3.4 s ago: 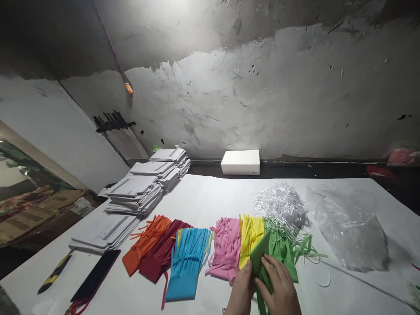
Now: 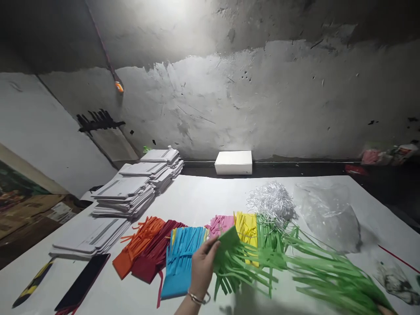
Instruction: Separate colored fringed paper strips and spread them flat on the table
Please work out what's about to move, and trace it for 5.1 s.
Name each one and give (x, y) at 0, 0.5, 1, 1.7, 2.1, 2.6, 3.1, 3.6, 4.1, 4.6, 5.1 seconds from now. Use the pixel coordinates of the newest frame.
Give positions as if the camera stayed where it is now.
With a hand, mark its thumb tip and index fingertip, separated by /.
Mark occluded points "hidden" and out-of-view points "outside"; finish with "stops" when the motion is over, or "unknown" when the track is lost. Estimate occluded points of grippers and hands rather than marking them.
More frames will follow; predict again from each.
folded green fringed paper bundle: (232, 255) (271, 217) (267, 219) stops
green fringed paper sheet: hidden hidden (281, 312) outside outside outside outside outside outside outside outside
left hand: (221, 243)/(220, 238) (264, 205)/(255, 200) (264, 305)/(278, 293) outside outside outside outside outside outside (228, 312)/outside outside

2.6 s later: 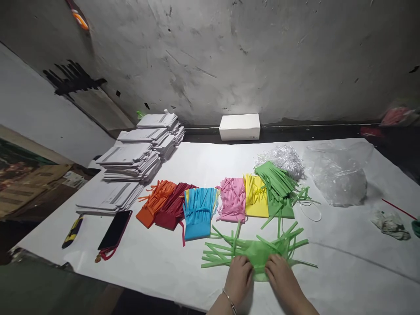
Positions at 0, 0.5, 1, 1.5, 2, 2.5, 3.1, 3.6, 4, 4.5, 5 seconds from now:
green fringed paper sheet: (258, 257) (259, 255) (255, 254) (256, 256) (254, 253) stops
left hand: (250, 271)/(254, 272) (246, 260)/(249, 263) (242, 254)/(243, 252) (248, 259)/(250, 262) (241, 247)/(242, 252) (246, 252)/(247, 249) (241, 249)/(242, 251) (241, 246)/(241, 247) (244, 248)/(246, 250) (249, 250)/(248, 251) (245, 248)/(246, 251)
right hand: (267, 268)/(264, 272) (270, 258)/(269, 263) (264, 260)/(260, 263) (267, 261)/(261, 259) (267, 242)/(266, 248) (260, 252)/(258, 255) (268, 245)/(265, 248) (266, 241)/(266, 244) (257, 250)/(257, 254) (253, 249)/(252, 252) (264, 248)/(259, 249)

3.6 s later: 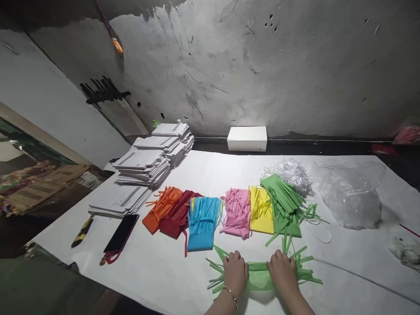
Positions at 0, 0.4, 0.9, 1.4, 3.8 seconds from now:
green fringed paper sheet: (258, 270) (256, 270) (255, 270) (257, 270) (259, 256)
left hand: (244, 262)/(244, 264) (248, 265)/(250, 268) (252, 268)/(251, 269) (248, 266)/(250, 269) (270, 268)/(273, 264)
right hand: (272, 260)/(271, 264) (261, 269)/(261, 274) (257, 267)/(256, 271) (268, 268)/(264, 268) (309, 283)/(293, 277)

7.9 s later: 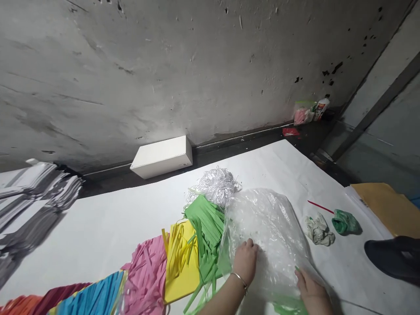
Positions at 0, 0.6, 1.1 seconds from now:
left hand: (254, 254)/(259, 253) (251, 254)/(258, 248) (263, 251)/(267, 254)

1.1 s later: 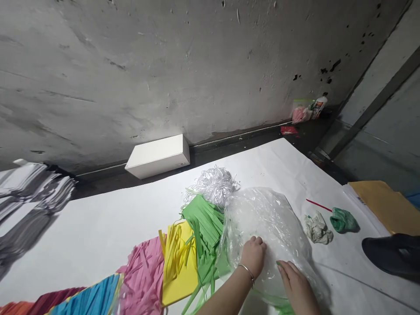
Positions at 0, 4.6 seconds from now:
clear plastic bag: (266, 239) (271, 256)

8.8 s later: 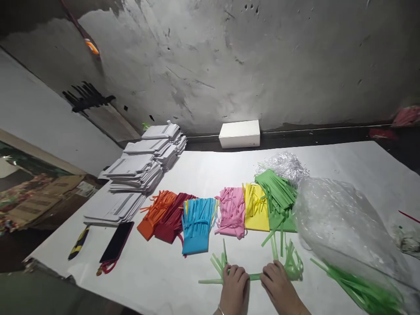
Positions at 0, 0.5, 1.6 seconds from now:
right hand: (266, 277)/(261, 277) (255, 273)/(253, 278) (261, 274)/(258, 278)

